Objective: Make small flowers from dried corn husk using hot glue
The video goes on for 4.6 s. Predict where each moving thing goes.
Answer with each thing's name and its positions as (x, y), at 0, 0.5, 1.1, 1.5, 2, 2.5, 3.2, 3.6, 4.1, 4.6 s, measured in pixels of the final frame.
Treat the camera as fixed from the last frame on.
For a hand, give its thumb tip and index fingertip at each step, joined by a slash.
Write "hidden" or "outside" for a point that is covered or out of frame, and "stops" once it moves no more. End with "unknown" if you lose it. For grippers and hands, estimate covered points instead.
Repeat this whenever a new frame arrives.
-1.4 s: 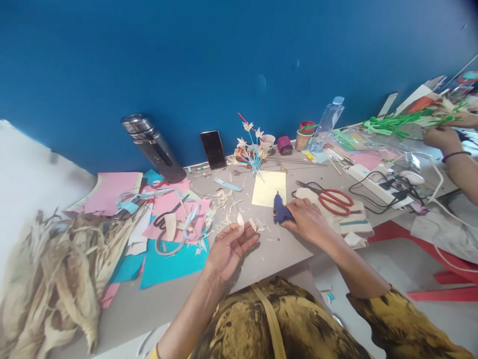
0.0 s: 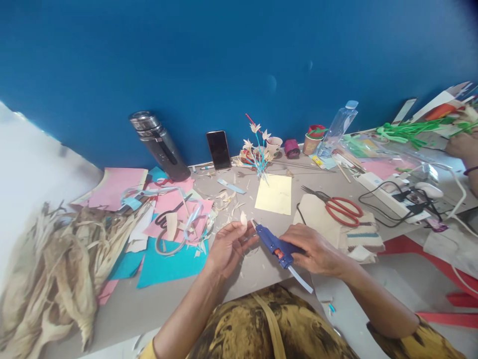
blue hot glue gun: (276, 247) (276, 247) (274, 249) (275, 254) (284, 229) (283, 222) stops
small corn husk flower: (243, 218) (244, 219) (242, 218) (241, 219) (241, 220) (240, 218) (246, 224) (247, 228) stops
left hand: (247, 227)/(242, 230) (248, 227)/(242, 231) (247, 227)/(241, 231) (244, 228)/(239, 228) (244, 229)/(240, 230) (244, 227)/(239, 229) (251, 233)/(249, 236) (249, 237)/(248, 240) (250, 239)/(248, 242) (252, 239)/(249, 245)
right hand: (287, 251)/(278, 247) (286, 251)/(277, 245) (285, 255)/(276, 246) (283, 257)/(277, 249) (291, 235)/(285, 224) (269, 235)/(266, 228) (257, 219)/(261, 221) (250, 226)/(254, 226) stops

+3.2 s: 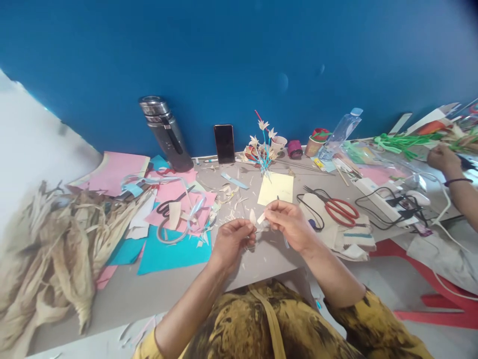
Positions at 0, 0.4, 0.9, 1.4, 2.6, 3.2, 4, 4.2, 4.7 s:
left hand: (257, 225)/(254, 228) (255, 229)/(253, 232) (256, 231)/(253, 234) (257, 231)/(253, 237) (254, 228)/(251, 233) (255, 230)/(251, 229) (252, 227)/(244, 222) (253, 225)/(242, 220) (254, 226)/(243, 225)
right hand: (265, 212)/(267, 214) (256, 218)/(259, 220) (257, 220)/(260, 221) (257, 220)/(259, 221) (254, 224)/(253, 227) (253, 223)/(258, 230) stops

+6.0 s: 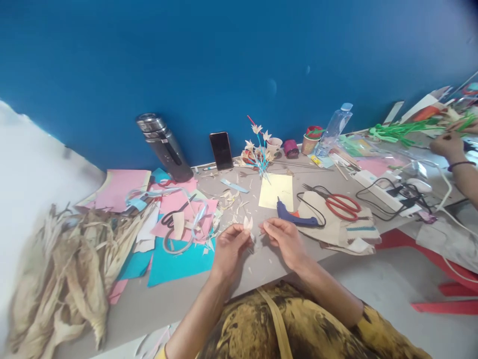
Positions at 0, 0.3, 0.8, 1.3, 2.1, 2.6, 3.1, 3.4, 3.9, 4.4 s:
small corn husk flower: (248, 224) (227, 219) (184, 208) (152, 198) (209, 207) (198, 202) (192, 201) (184, 199) (161, 204) (188, 202)
left hand: (251, 230)/(247, 235) (229, 225)/(223, 227) (191, 218)/(184, 219) (162, 209)/(154, 206) (213, 212)/(207, 218) (204, 206)/(198, 214) (199, 207)/(194, 210) (191, 205)/(186, 210) (171, 206)/(167, 215) (193, 209)/(188, 217)
right hand: (263, 223)/(261, 232) (272, 250)/(272, 260) (269, 256)/(275, 265) (269, 256)/(272, 263) (269, 255)/(275, 266) stops

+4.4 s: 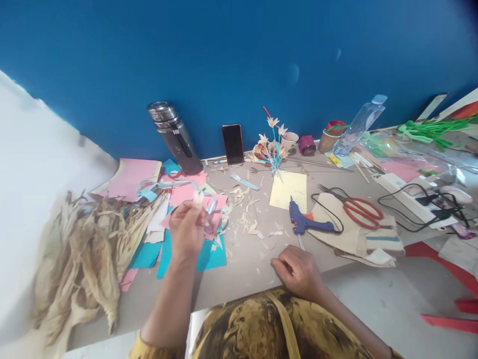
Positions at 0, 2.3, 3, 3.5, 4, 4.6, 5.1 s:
small corn husk flower: (198, 198) hidden (226, 201) (230, 202) (229, 200) (249, 211) (246, 209)
left hand: (203, 206)/(198, 213) (250, 229)/(250, 234) (228, 205)/(228, 212) (231, 207)/(231, 212) (231, 206)/(230, 212) (250, 218)/(247, 223) (248, 216)/(243, 219)
right hand: (277, 257)/(284, 271) (291, 246)/(294, 252) (262, 243)/(255, 239) (260, 238)/(254, 234) (257, 226)/(246, 222) (256, 224)/(255, 213) (263, 220)/(258, 210)

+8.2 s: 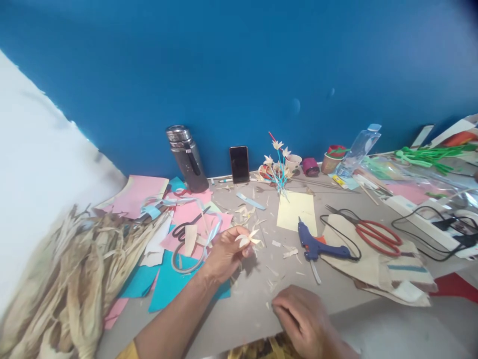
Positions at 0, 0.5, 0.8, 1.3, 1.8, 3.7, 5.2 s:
small corn husk flower: (249, 238) (247, 228) (237, 223) (258, 238) (242, 233) (104, 216) (276, 217)
left hand: (251, 240)/(247, 242) (248, 231)/(243, 233) (240, 228)/(235, 232) (257, 241)/(253, 243) (247, 236)/(243, 234) (143, 215)/(128, 227) (270, 206)/(275, 207)
right hand: (281, 301)/(275, 309) (280, 299)/(274, 308) (278, 295)/(274, 305) (259, 248)/(248, 237) (300, 287)/(296, 304) (283, 253)/(281, 256) (332, 273)/(323, 272)

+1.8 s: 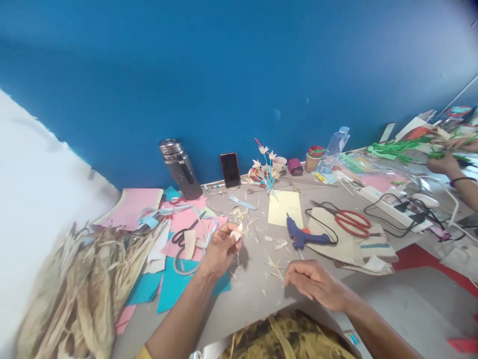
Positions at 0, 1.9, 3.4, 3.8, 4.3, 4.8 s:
small corn husk flower: (237, 232) (123, 228) (267, 215) stops
left hand: (241, 234)/(238, 233) (154, 224)/(141, 235) (261, 206)/(265, 206) (259, 228)/(261, 240) (170, 257)/(163, 283) (261, 280)/(269, 282)
right hand: (289, 271)/(287, 286) (274, 246)/(273, 249) (316, 258)/(308, 258) (305, 272)/(328, 289) (272, 286)/(286, 295) (266, 276)/(267, 290)

